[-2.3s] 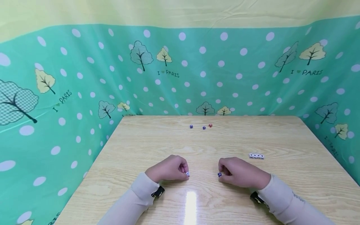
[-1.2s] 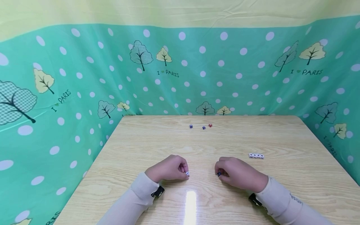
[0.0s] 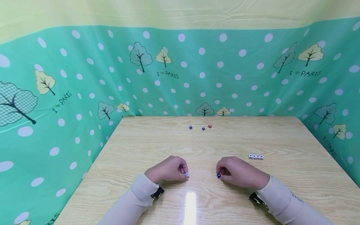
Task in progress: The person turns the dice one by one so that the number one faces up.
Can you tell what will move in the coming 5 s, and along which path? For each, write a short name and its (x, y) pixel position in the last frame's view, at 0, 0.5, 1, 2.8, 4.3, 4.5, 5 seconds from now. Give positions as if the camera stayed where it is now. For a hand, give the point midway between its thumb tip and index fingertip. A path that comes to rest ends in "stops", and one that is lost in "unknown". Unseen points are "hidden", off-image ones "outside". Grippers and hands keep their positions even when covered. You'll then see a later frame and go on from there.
blue die: (219, 176) (220, 175) (226, 167) (246, 156) stops
right hand: (218, 178) (218, 178) (225, 170) (246, 159) (248, 159) (248, 159) (245, 156)

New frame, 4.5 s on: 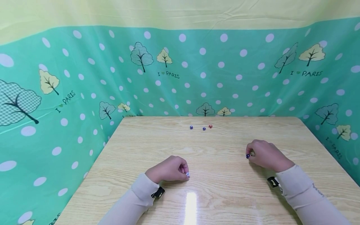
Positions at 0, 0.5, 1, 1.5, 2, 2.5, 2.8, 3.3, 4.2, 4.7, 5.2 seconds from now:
red die: (211, 126) (211, 126) (211, 126) (211, 126) (211, 126) (210, 127) (211, 129) (214, 134) (221, 145) (221, 160) (221, 166)
right hand: (248, 159) (245, 157) (231, 142) (217, 136) (212, 128) (211, 131) (211, 132) (214, 135) (223, 148) (223, 163) (222, 171)

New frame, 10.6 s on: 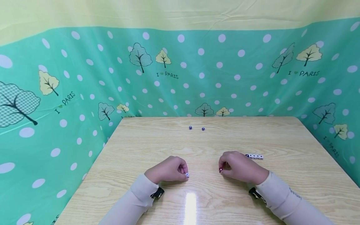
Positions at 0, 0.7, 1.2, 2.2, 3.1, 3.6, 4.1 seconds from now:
red die: (221, 169) (221, 170) (222, 170) (237, 158) (244, 156) stops
right hand: (219, 173) (219, 174) (219, 174) (236, 161) (243, 159) stops

